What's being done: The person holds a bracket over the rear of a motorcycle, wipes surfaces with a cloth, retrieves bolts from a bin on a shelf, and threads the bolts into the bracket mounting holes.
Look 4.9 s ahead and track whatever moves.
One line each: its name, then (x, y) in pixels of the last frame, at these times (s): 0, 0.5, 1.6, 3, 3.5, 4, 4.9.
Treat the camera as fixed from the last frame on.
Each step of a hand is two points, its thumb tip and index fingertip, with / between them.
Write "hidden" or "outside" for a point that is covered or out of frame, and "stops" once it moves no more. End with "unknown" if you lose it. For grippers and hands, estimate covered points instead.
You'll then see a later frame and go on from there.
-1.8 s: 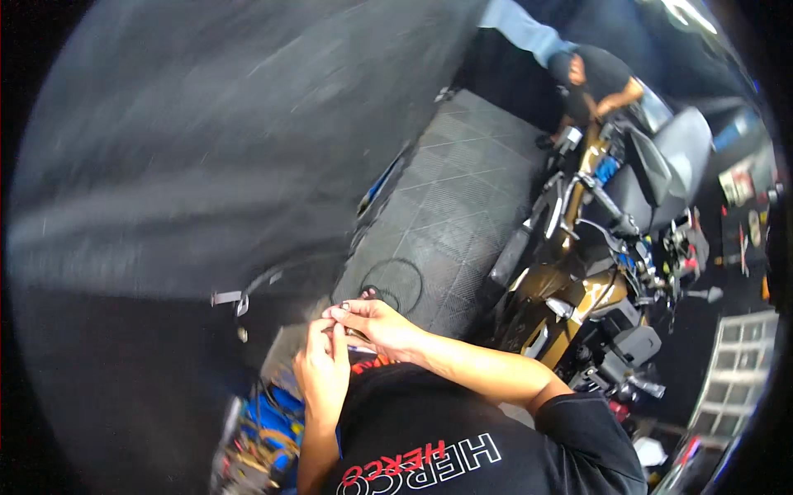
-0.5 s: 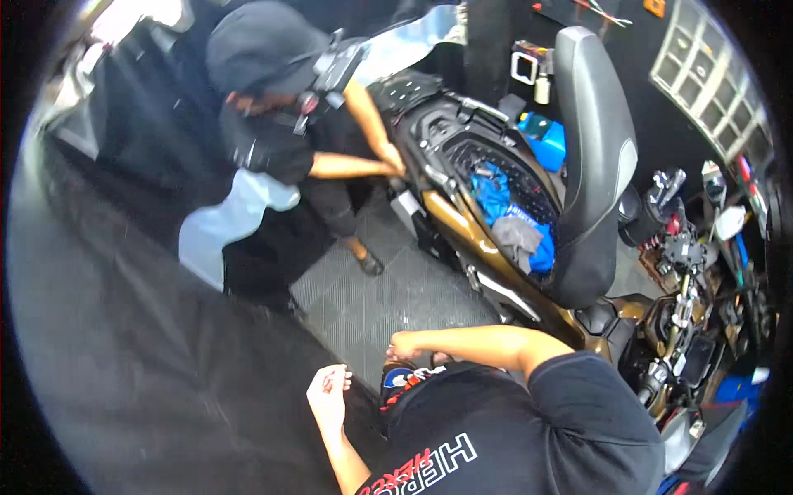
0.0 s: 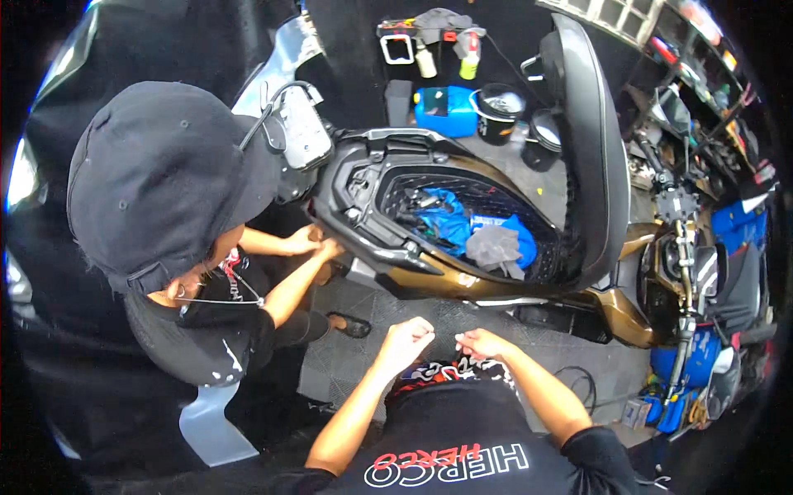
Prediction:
silver bolt: (432, 332) (448, 221) hidden (381, 162) stops
left hand: (433, 334)/(429, 331) (446, 223)/(445, 219) (379, 166)/(376, 165) (379, 166)/(378, 164) (373, 164)/(374, 156) (375, 160)/(374, 155) (378, 169)/(378, 165)
right hand: (457, 337)/(459, 349) (517, 333)/(515, 345) (505, 328)/(503, 342) (506, 328)/(506, 342) (506, 334)/(506, 347) stops

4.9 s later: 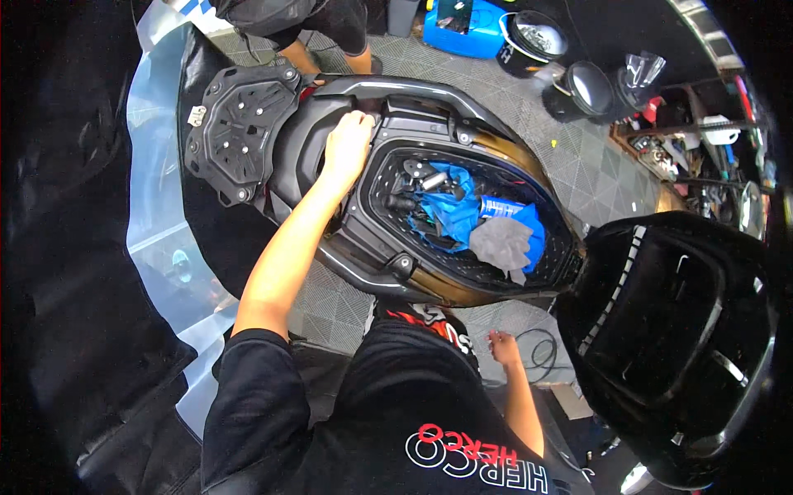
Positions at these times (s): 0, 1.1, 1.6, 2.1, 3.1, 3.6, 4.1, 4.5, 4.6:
silver bolt: hidden hidden hidden hidden (423, 120) (387, 117) (396, 120) (390, 114) (389, 113)
right hand: (489, 330)/(487, 340) (487, 343)/(484, 354) (486, 339)/(485, 349) (482, 341)/(480, 351) (406, 119)/(409, 135) (376, 119)/(378, 117) (382, 121)/(384, 118) (376, 116)/(385, 118) (376, 119)/(386, 119)

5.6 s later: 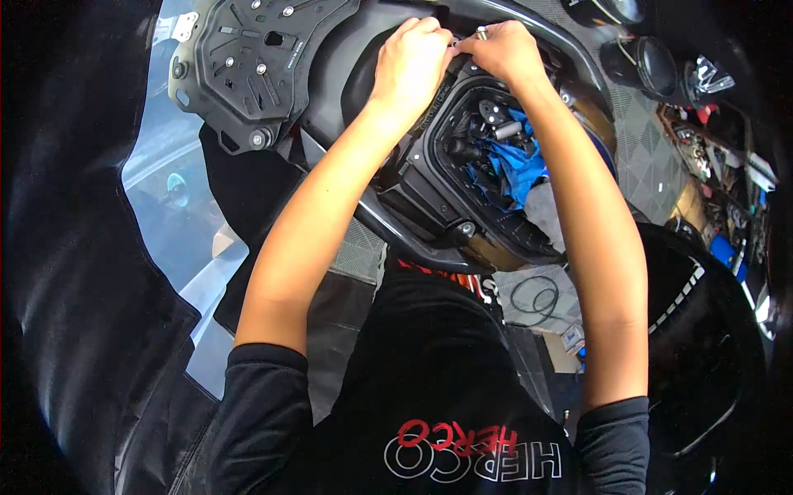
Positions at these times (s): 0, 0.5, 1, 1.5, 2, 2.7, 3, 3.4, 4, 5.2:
silver bolt: (455, 43) (459, 43) (463, 43) (442, 31) (445, 38) (459, 43) (460, 45) (459, 42) (456, 41) hidden
silver bolt: (482, 32) (478, 31) (545, 105) (527, 214) (518, 215) (524, 225) (522, 227) (519, 230) (499, 252) (523, 265)
left hand: (451, 49)/(448, 41) (448, 49)/(445, 47) (458, 51)/(446, 44) (436, 42)/(437, 22) (445, 47)/(443, 34) (435, 56)/(450, 42) (433, 57)/(448, 44) (453, 45)/(446, 37) (455, 41)/(451, 32) (433, 16)/(424, 12)
right hand: (459, 46)/(474, 48) (462, 44)/(471, 47) (516, 98)/(517, 106) (509, 203)/(504, 212) (501, 206)/(499, 213) (509, 216)/(508, 221) (518, 217)/(506, 230) (512, 224)/(504, 242) (493, 253)/(482, 244) (514, 262)/(508, 261)

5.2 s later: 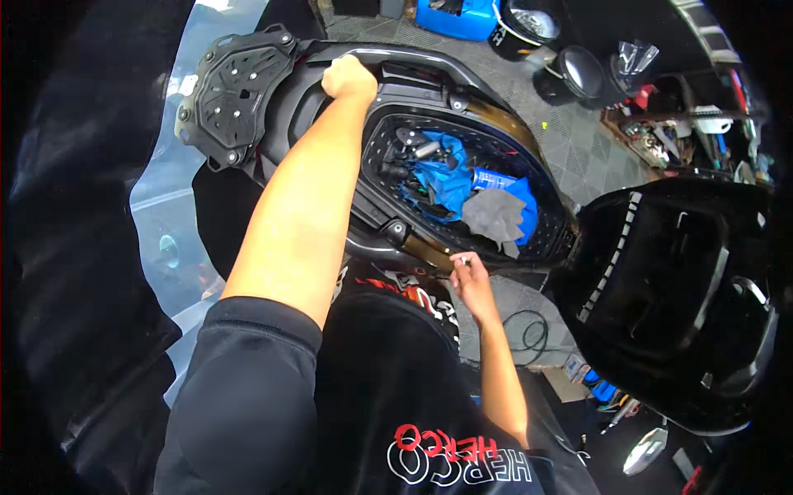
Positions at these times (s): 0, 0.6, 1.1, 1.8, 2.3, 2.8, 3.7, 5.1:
silver bolt: (467, 262) (484, 267) (452, 254) (448, 253) (475, 283) (473, 290) (471, 290) (475, 107)
left hand: (355, 71)/(351, 70) (348, 87)/(338, 97) (423, 219)/(426, 200) (403, 230)/(400, 222) (395, 228)/(391, 218) (394, 231)/(392, 226) (395, 230)/(388, 214) (282, 277)/(281, 278)
right hand: (458, 261)/(453, 262) (476, 265)/(472, 263) (453, 239)/(448, 242) (440, 248)/(437, 252) (470, 278)/(468, 280) (469, 287)/(463, 287) (462, 286)/(458, 286) (479, 107)/(487, 106)

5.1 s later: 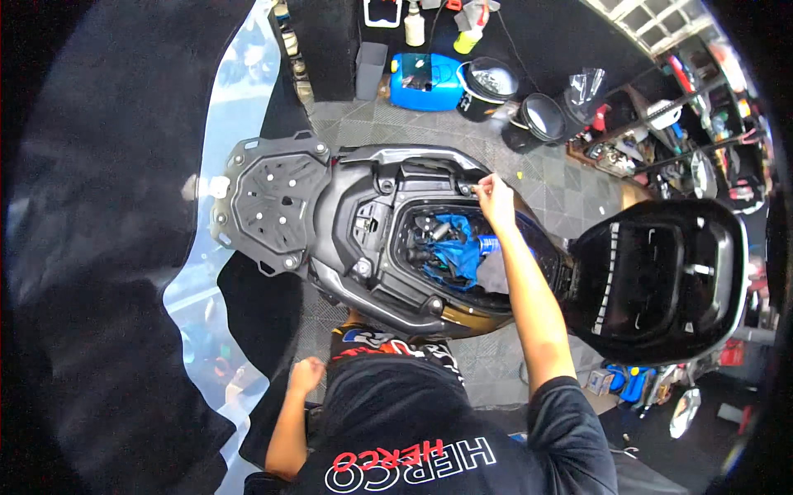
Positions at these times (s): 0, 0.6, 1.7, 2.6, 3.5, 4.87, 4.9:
dark gray grab rail bracket: (420, 153) (420, 153) (420, 153) (401, 158) (391, 165) (403, 126) (404, 126)
left hand: (322, 364)/(320, 365) (294, 341)/(298, 343) (323, 350)/(319, 353) (383, 288)/(376, 292) (375, 284)/(367, 292) (389, 187)/(389, 181) (389, 187)/(389, 181)
right hand: (478, 187)/(484, 185) (474, 187)/(483, 187) (471, 162)/(476, 159) (427, 174)/(430, 145) (431, 171)/(430, 151) (433, 146)/(452, 126) (433, 147)/(451, 127)

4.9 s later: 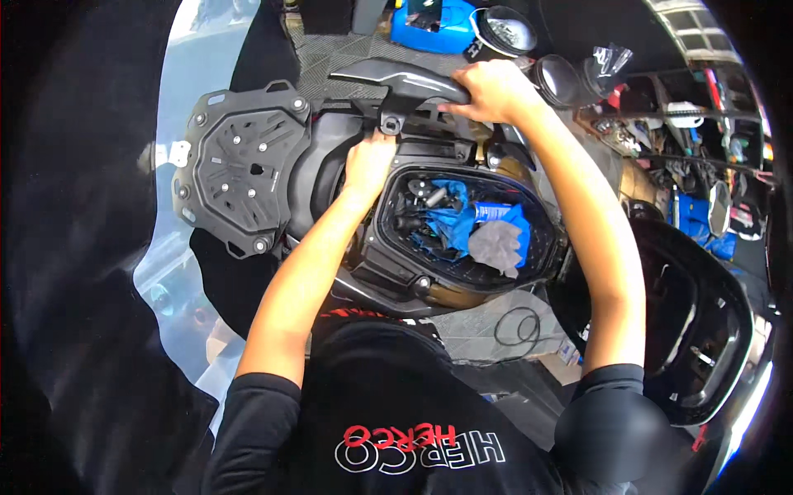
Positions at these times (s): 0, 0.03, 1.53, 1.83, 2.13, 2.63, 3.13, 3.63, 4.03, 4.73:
dark gray grab rail bracket: (411, 82) (412, 81) (391, 108) (427, 109) (430, 112) (408, 111) (408, 110) (412, 109) (415, 109) (412, 116)
left hand: (384, 146)/(385, 138) (384, 145)/(384, 138) (380, 210)/(381, 195) (401, 134)/(408, 131) (458, 124)/(439, 91) (444, 132)/(434, 103) stops
right hand: (445, 109)/(471, 87) (444, 110)/(469, 88) (415, 126)/(443, 101) (486, 132)/(500, 151) (468, 161)/(485, 162) (462, 160)/(472, 163) (461, 163)/(469, 166) (459, 162)/(465, 165) (487, 162)/(490, 158) (470, 159)/(482, 159)

